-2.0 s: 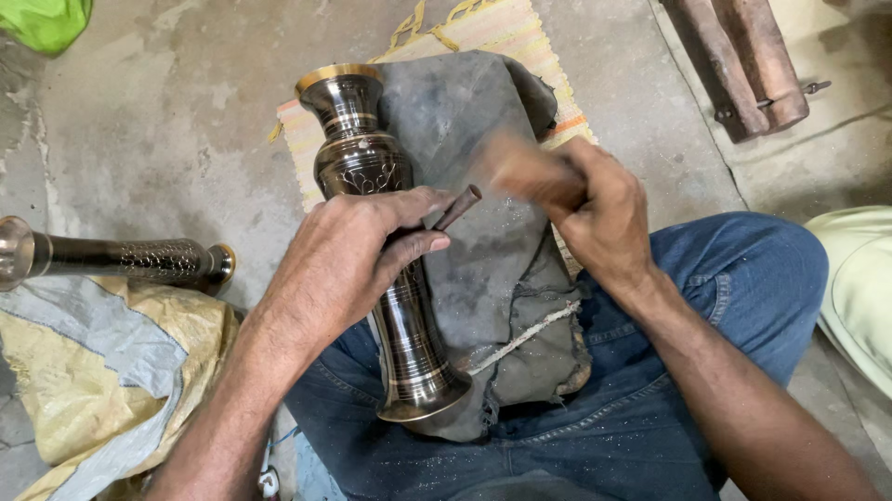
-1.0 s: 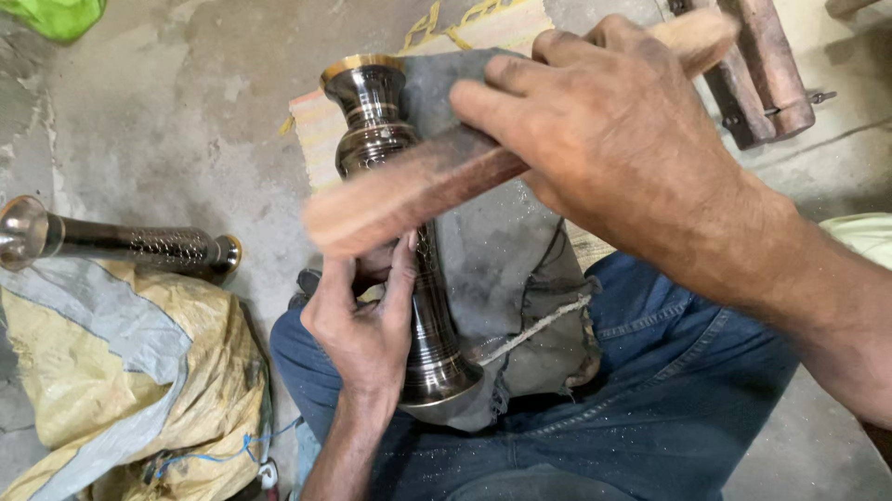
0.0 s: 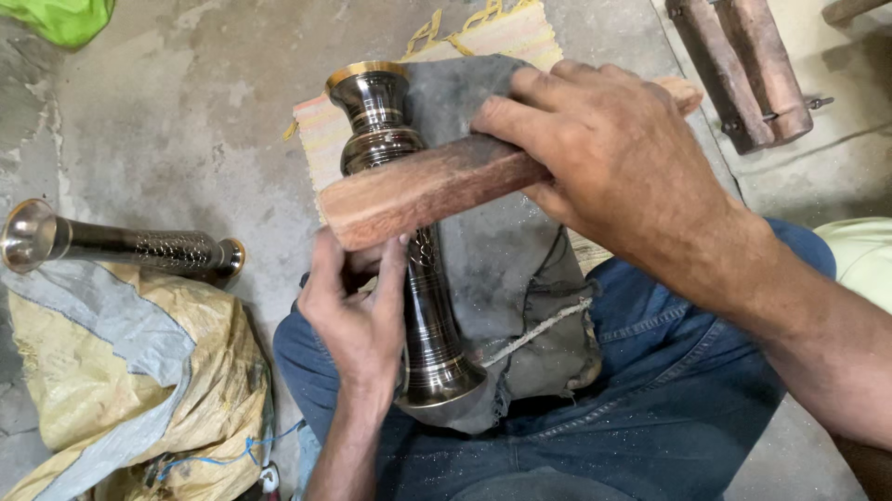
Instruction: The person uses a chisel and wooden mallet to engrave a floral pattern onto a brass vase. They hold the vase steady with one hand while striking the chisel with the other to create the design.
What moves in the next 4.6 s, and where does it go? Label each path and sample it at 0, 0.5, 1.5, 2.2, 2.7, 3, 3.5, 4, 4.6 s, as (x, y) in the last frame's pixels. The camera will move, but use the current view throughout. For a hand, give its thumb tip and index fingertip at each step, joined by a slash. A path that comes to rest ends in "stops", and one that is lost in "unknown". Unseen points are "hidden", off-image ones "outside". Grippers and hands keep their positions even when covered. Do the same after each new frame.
wooden mallet: (481, 170) (489, 133) (531, 177) (594, 148) (544, 198) (598, 146) (508, 157) (446, 89) (578, 96)
small metal chisel: hidden hidden (451, 199) (472, 209) (468, 224) (463, 210) (413, 207) (385, 212) (243, 214)
dark engraved brass vase: (410, 237) (412, 238) (408, 244) (411, 247) (409, 253) (414, 250) (415, 253) (419, 252) (435, 243)
left hand: (391, 239)/(358, 221) (401, 232)/(372, 226) (452, 229)/(445, 182) (457, 246)/(467, 202) (458, 254)/(465, 216) (451, 246)/(457, 204) (428, 233)/(412, 191) (404, 242)/(376, 214) (256, 220)/(249, 216)
right hand: (522, 175)/(487, 116) (501, 110)/(464, 82) (558, 210)/(564, 170) (559, 185)/(581, 148) (559, 205)/(569, 181) (559, 189)/(579, 168) (557, 176)/(551, 130) (509, 141)/(509, 108) (576, 149)/(596, 109)

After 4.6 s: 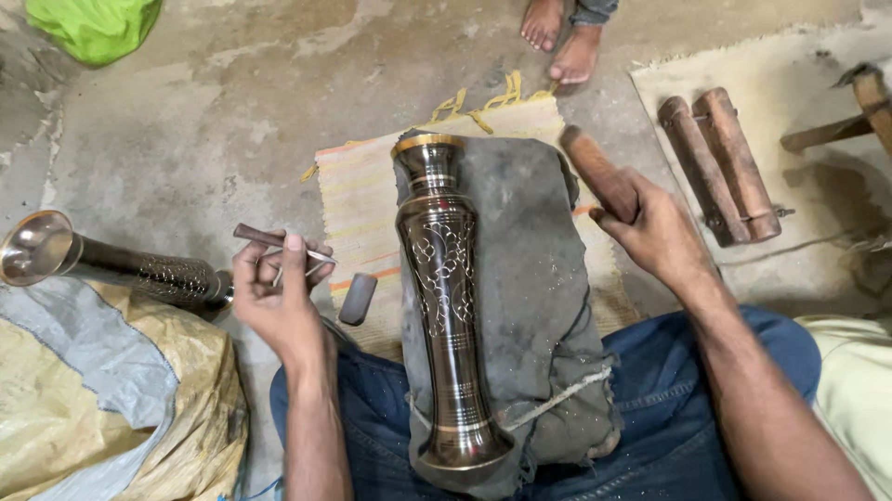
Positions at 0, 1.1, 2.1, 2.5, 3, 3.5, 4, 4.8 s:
wooden mallet: (601, 174) (603, 216) (633, 179) (589, 400) (496, 288) (405, 127) (463, 157) (592, 205)
small metal chisel: (280, 242) (402, 240) (414, 254) (386, 259) (395, 251) (389, 252) (419, 249) (471, 233)
dark engraved brass vase: (446, 299) (446, 299) (446, 299) (447, 294) (464, 292) (463, 288) (467, 298) (455, 287)
grey cloth: (523, 306) (523, 306) (532, 289) (522, 326) stops
left hand: (294, 250)/(283, 245) (408, 251)/(404, 245) (428, 266)/(416, 247) (398, 258)/(389, 247) (419, 274)/(395, 246) (414, 265)/(381, 241) (443, 264)/(423, 230) (462, 274)/(468, 227)
right hand: (596, 219)/(613, 187) (575, 225)/(579, 207) (609, 244)/(647, 219) (516, 489)/(496, 474) (545, 346)/(518, 265) (462, 137)/(433, 98) (523, 165)/(510, 127) (587, 241)/(615, 212)

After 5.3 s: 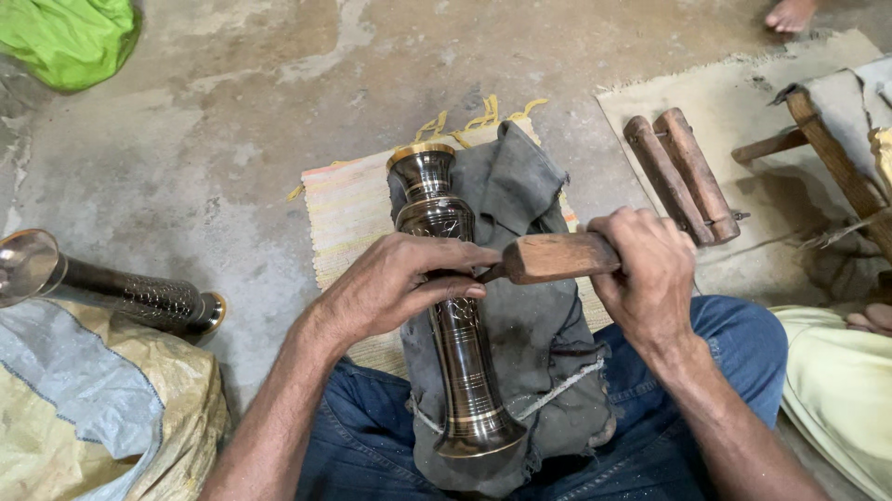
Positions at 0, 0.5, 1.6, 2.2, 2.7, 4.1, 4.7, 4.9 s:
wooden mallet: (563, 256) (528, 188) (501, 190) (456, 175) (430, 162) (573, 211) stops
small metal chisel: (489, 274) (445, 236) (431, 255) (393, 254) (399, 252) (403, 284) stops
dark engraved brass vase: (450, 299) (450, 299) (459, 303) (457, 303) (456, 304) (460, 281) stops
left hand: (476, 296)/(495, 255) (449, 272)/(439, 230) (440, 270)/(428, 239) (418, 268)/(397, 247) (425, 265)/(394, 245) (417, 283)/(404, 261) stops
right hand: (590, 257)/(594, 228) (563, 230)/(566, 185) (534, 195)/(497, 154) (505, 190)/(484, 153) (482, 174)/(448, 118) (573, 232)/(574, 202) stops

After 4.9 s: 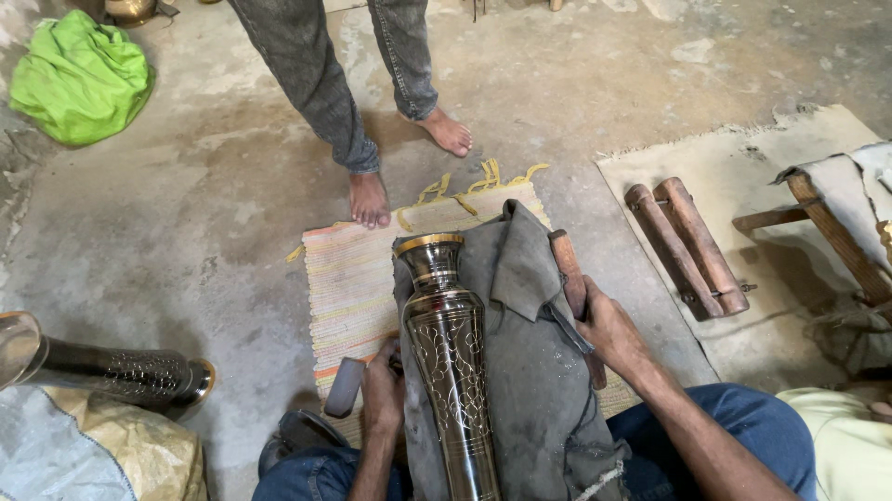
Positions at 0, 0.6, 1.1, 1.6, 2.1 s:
wooden mallet: (576, 295) (575, 295) (574, 298) (569, 299) (581, 358)
right hand: (579, 319)/(577, 286) (580, 320)/(575, 289) (575, 321)/(574, 293) (573, 321)/(572, 288) (567, 339)/(574, 314)

